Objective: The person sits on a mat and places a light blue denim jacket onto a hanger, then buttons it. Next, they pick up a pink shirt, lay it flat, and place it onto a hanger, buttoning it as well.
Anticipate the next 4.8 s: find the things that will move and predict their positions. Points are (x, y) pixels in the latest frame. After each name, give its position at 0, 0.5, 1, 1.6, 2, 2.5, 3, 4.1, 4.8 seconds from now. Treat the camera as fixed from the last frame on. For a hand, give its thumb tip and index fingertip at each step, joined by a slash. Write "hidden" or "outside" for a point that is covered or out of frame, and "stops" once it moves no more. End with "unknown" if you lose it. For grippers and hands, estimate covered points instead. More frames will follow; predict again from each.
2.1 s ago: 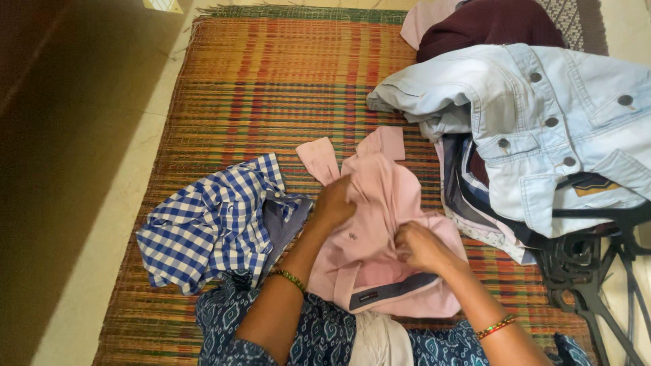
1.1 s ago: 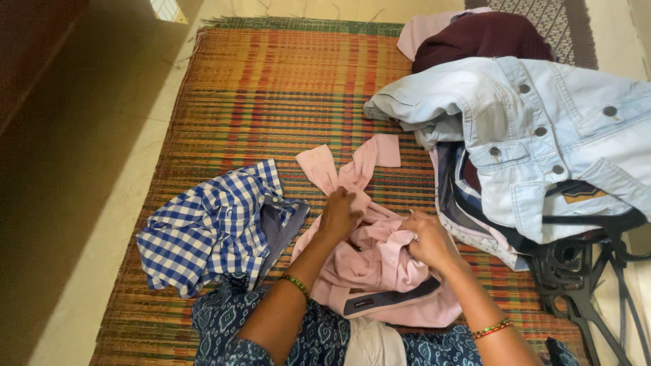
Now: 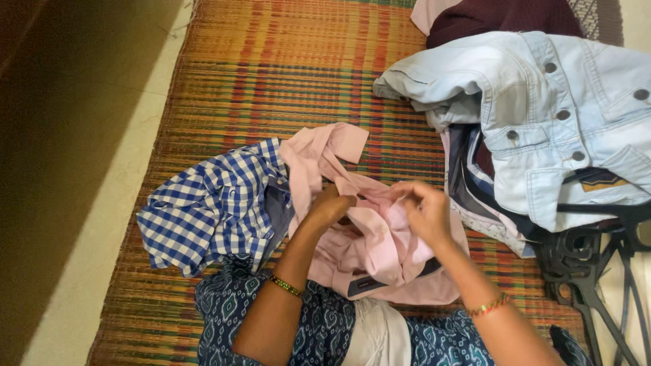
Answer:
pink long-sleeved shirt: (376, 234) (369, 231) (380, 227) (381, 233) (380, 229) (371, 228) (370, 214) (362, 175) (353, 166)
left hand: (351, 200)/(350, 201) (334, 186)/(328, 193) (329, 166)/(332, 170) (342, 181)/(334, 170) (271, 173)/(252, 172) (372, 183)/(368, 169) (342, 163)/(340, 142) (348, 162)/(330, 133) (333, 130)/(324, 107)
right hand: (408, 200)/(393, 191) (394, 186)/(392, 183) (479, 202)/(494, 195) (401, 209)/(412, 202) (399, 194)/(408, 177) (385, 198)/(381, 178) (399, 169)/(396, 165) (382, 170)/(380, 142) (368, 146)/(371, 124)

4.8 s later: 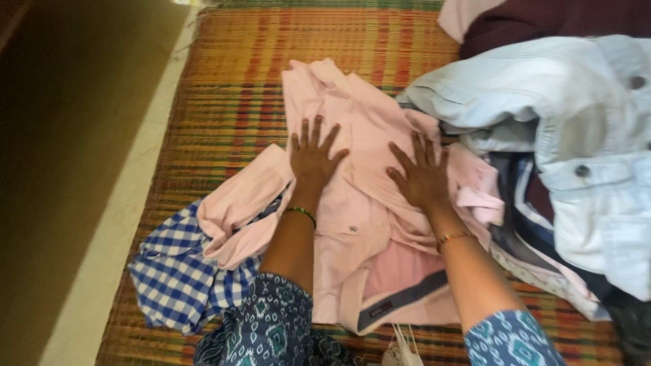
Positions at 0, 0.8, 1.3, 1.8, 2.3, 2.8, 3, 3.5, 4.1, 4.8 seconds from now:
pink long-sleeved shirt: (371, 193) (367, 174) (380, 211) (392, 220) (387, 217) (390, 204) (395, 208) (404, 221) (453, 249) (461, 242)
left hand: (348, 150)/(337, 123) (372, 282)/(360, 262) (362, 287)/(357, 273) (397, 334)/(392, 327) (452, 322)/(452, 299) (493, 317)/(502, 282) (493, 324)/(501, 287) (504, 328)/(503, 291) (568, 297)/(564, 279) (510, 224)/(526, 217)
right hand: (389, 170)/(392, 144) (425, 281)/(428, 244) (433, 310)/(452, 277) (425, 364)/(408, 341) (492, 282)/(492, 261) (493, 235)/(510, 216) (481, 223)/(497, 203) (526, 222)/(534, 195) outside outside

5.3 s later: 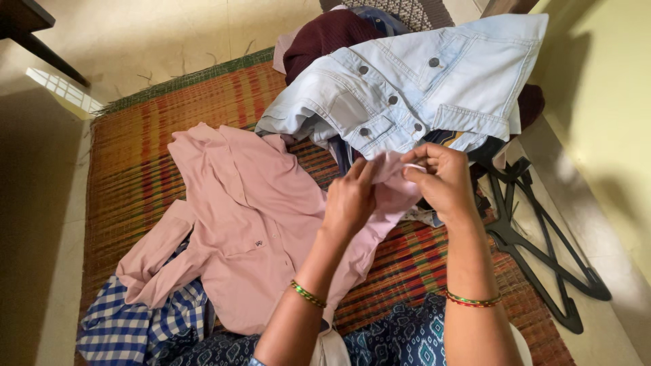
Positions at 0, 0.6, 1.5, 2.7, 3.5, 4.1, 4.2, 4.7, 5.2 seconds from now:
pink long-sleeved shirt: (259, 222) (255, 225) (254, 228) (258, 232) (246, 232) (234, 232) (230, 234) (211, 239) (176, 251)
left hand: (375, 184)/(380, 162) (362, 149)/(353, 167) (371, 174)/(363, 165) (299, 287)/(292, 268) (227, 290)/(226, 281) (186, 302)/(186, 303) (151, 307)/(149, 308) (114, 290)/(95, 284) (92, 304)/(77, 287)
right hand: (404, 170)/(403, 160) (399, 194)/(387, 183) (445, 140)/(446, 106) (318, 283)/(295, 264) (261, 305)/(244, 280) (254, 320)/(232, 306) (250, 316)/(227, 300) (193, 315)/(172, 281) (167, 292)/(168, 273)

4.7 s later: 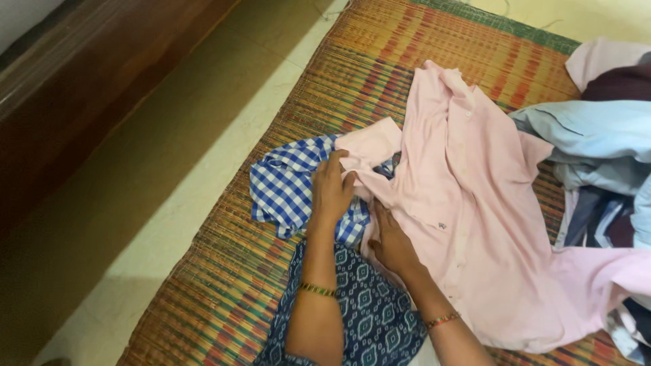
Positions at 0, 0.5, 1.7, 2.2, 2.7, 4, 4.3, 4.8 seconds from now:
pink long-sleeved shirt: (468, 208) (457, 201) (453, 195) (460, 197) (458, 193) (472, 196) (481, 186) (478, 194)
left hand: (353, 174)/(347, 157) (354, 180)/(365, 159) (337, 161)/(337, 138) (368, 165)/(354, 165) (332, 160)/(321, 150) (472, 208)/(472, 175) (466, 211)/(471, 176) (426, 186)/(429, 161)
right hand: (371, 243)/(379, 202) (384, 213)/(394, 197) (379, 176)/(381, 151) (386, 215)/(391, 185) (385, 223)/(389, 198) (554, 129)/(575, 105) (582, 123)/(608, 101) (473, 159)/(487, 138)

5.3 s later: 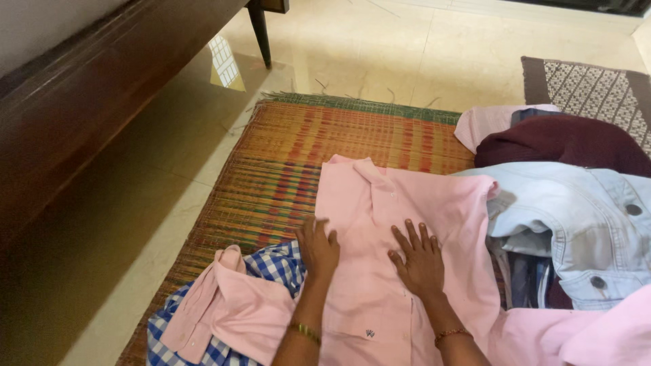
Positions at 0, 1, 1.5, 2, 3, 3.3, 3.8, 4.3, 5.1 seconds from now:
pink long-sleeved shirt: (397, 285) (391, 277) (392, 267) (386, 257) (392, 280) (393, 276) (384, 280) (389, 284) (398, 287)
left hand: (334, 231)/(327, 219) (328, 175)/(314, 166) (318, 152)/(306, 140) (366, 253)/(346, 223) outside outside outside outside outside
right hand: (390, 250)/(394, 225) (447, 186)/(455, 176) (471, 176)/(475, 159) (423, 275)/(428, 250) outside outside outside outside outside

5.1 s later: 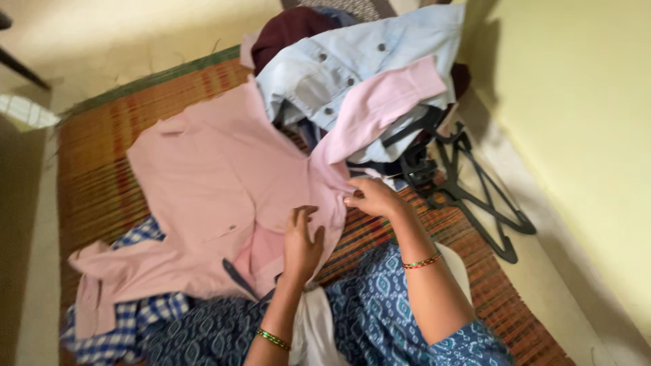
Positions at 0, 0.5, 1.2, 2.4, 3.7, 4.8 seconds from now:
black plastic hanger: (454, 190) (454, 190) (463, 191) (514, 176) (197, 275) (270, 265)
left hand: (320, 228)/(314, 210) (450, 193)/(449, 188) (468, 192)/(468, 193) (501, 176)/(508, 176) (174, 294)/(179, 286) (255, 282)/(258, 283)
right hand: (346, 202)/(346, 182) (488, 182)/(489, 182) (480, 197)/(482, 191) (549, 182)/(555, 166) (298, 252)/(296, 243) (294, 233)/(287, 223)

